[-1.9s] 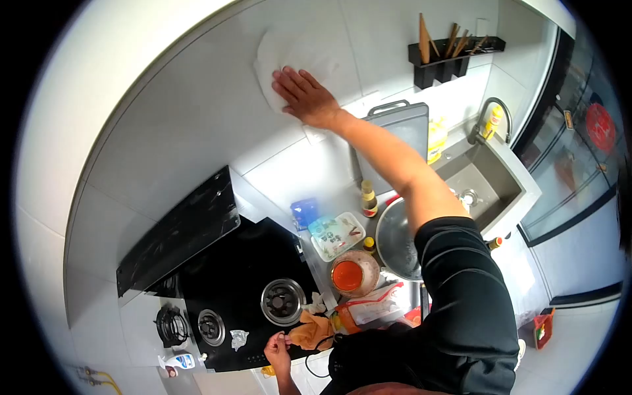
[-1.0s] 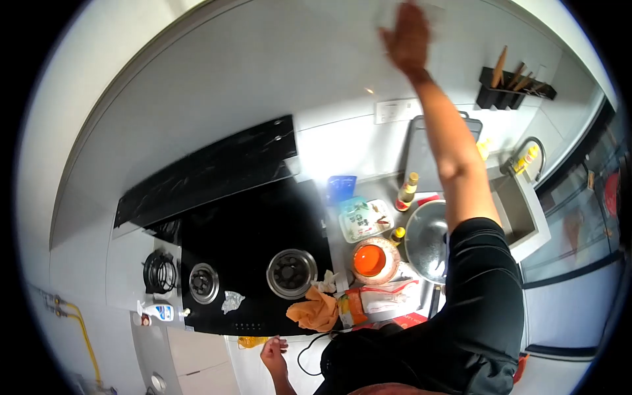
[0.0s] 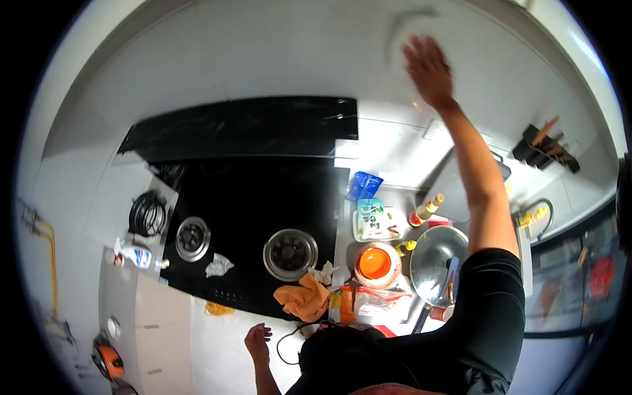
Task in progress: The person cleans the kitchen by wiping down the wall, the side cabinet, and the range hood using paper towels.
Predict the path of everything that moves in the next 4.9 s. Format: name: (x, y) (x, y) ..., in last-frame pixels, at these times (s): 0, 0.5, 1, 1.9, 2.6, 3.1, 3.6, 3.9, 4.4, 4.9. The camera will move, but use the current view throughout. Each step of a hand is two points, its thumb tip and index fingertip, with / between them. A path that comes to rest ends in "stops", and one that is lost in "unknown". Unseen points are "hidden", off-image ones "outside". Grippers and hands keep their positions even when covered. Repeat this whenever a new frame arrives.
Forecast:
white paper towel: (413, 41) (406, 46) (411, 32) (420, 5) hidden hidden (444, 53) (347, 34) (167, 80) (216, 80)
left hand: (259, 327)/(264, 325) (228, 325)/(230, 322) (226, 325)/(228, 325) (243, 339)/(242, 340) (236, 345)/(241, 340) (236, 344)/(239, 347) (256, 335)/(257, 335) (249, 350)/(253, 352) (232, 350)/(235, 351) (234, 352)/(235, 356)
right hand: (410, 64)/(405, 46) (384, 63)/(382, 42) (180, 59)/(170, 40) (410, 23)/outside (220, 26)/(220, 2) (245, 22)/outside (433, 58)/(447, 37) (345, 65)/(330, 44) (173, 96)/(160, 89) (235, 94)/(217, 92)

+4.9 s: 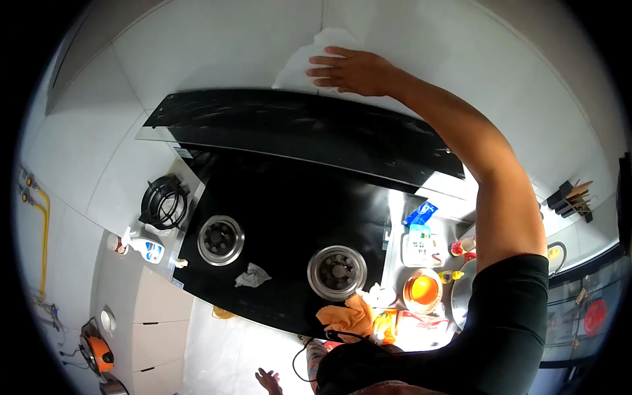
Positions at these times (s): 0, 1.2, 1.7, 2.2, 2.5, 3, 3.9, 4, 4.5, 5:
white paper towel: (318, 65) (466, 84) (451, 88) (457, 111) (454, 104) (450, 103) (456, 119) (483, 128) (498, 101) (473, 135)
left hand: (256, 367)/(254, 370) (266, 362)/(248, 360) (277, 359)/(259, 357) (266, 377)/(256, 377) (265, 381)/(267, 380) (278, 381)/(263, 381) (257, 368)/(276, 366) (263, 369)/(271, 367) (259, 364)/(272, 362) (253, 374)/(266, 375)
right hand: (338, 90)/(316, 80) (466, 105)/(454, 89) (460, 108)/(439, 91) (465, 127)/(452, 111) (459, 121)/(448, 104) (457, 118)/(448, 106) (464, 136)/(458, 120) (481, 145)/(476, 129) (484, 108)/(502, 93) (470, 145)/(473, 127)

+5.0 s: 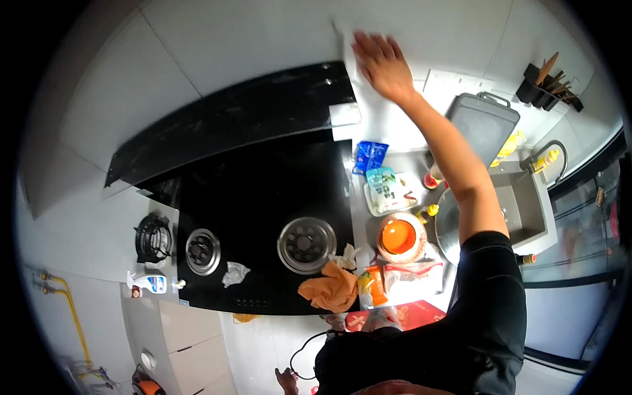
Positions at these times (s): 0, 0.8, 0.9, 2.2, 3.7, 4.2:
white paper towel: (359, 51) (397, 107) (403, 96) (411, 89) (426, 63) (398, 114)
left hand: (269, 364)/(285, 362) (282, 364)/(282, 363) (282, 363)/(278, 362) (281, 349)/(273, 345) (284, 349)/(281, 346) (285, 353)/(280, 350)
right hand: (363, 63)/(353, 42) (385, 108)/(397, 93) (386, 106)/(395, 92) (396, 94)/(407, 81) (430, 53)/(436, 53) (402, 110)/(403, 105)

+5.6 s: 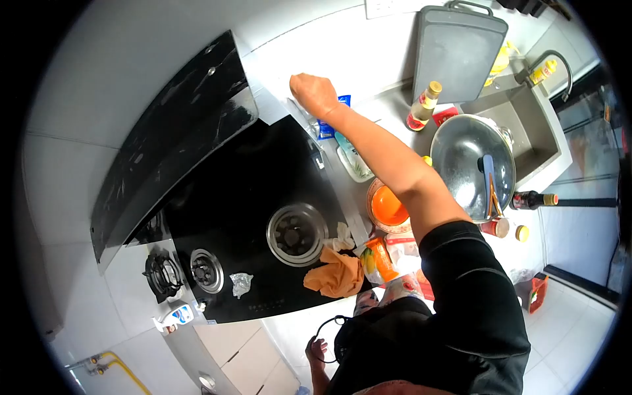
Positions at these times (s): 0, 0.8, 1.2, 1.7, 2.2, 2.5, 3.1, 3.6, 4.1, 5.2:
white paper towel: (301, 84) (343, 77) (354, 73) (365, 65) (371, 76) (396, 57) (392, 67) (401, 57) (385, 72) (356, 86)
left hand: (319, 341)/(315, 336) (323, 348)/(319, 341) (317, 342)/(312, 337) (320, 337)/(316, 332) (318, 337)/(315, 334) (318, 338)/(315, 333) (313, 335)/(314, 329) (315, 344)/(309, 340) (325, 350)/(317, 344) (323, 355)/(320, 351)
right hand: (296, 86)/(298, 86) (350, 64)/(357, 65) (365, 61)/(366, 66) (374, 50)/(371, 52) (381, 65)/(383, 72) (395, 54)/(397, 54) (370, 74)/(383, 57) (379, 59)/(382, 53) (367, 67)/(366, 68) (366, 80)/(362, 83)

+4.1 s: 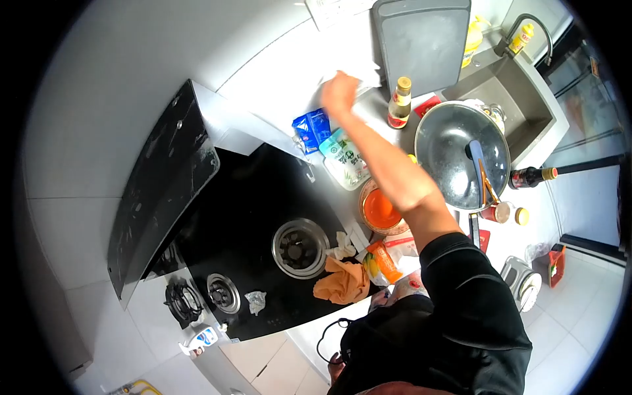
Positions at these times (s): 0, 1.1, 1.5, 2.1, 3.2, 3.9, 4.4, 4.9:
white paper towel: (354, 77) (327, 98) (323, 208) (310, 354) (265, 394) (302, 384) (273, 334) (29, 196)
left hand: (345, 354)/(337, 349) (344, 359)/(341, 356) (309, 352)/(310, 347) (301, 359)/(305, 338) outside outside/(245, 390) (238, 381)/(239, 377) (279, 372)/(280, 368)
right hand: (334, 77)/(334, 77) (334, 90)/(331, 94) (366, 198)/(333, 170) (309, 360)/(301, 357) (294, 385)/(292, 382) (304, 383)/(298, 374) (279, 345)/(268, 324) unknown

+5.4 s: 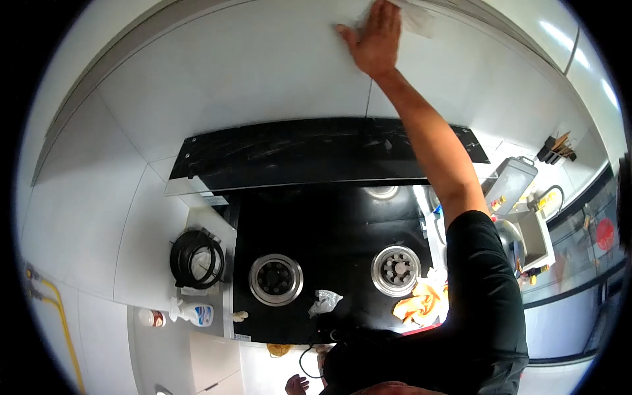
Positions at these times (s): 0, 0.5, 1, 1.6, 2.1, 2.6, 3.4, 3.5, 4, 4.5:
white paper towel: (400, 18) (261, 13) (461, 35) (398, 21) (405, 18) (480, 47) (352, 22) (333, 23) (242, 38) (357, 75)
left hand: (301, 375)/(306, 374) (269, 361)/(269, 359) (314, 368)/(309, 365) (292, 383)/(304, 381) (279, 360)/(290, 364) (297, 369)/(308, 374) (286, 382)/(287, 374) (290, 385)/(284, 378) (288, 388)/(296, 392) (311, 370)/(310, 367)
right hand: (341, 25)/(381, 1) (255, 54)/(258, 18) (443, 48)/(452, 25) (342, 16)/(394, 3) (380, 39)/(395, 13) (458, 49)/(473, 33) (233, 56)/(261, 12) (197, 70)/(210, 31) (256, 51)/(245, 33) (363, 91)/(346, 77)

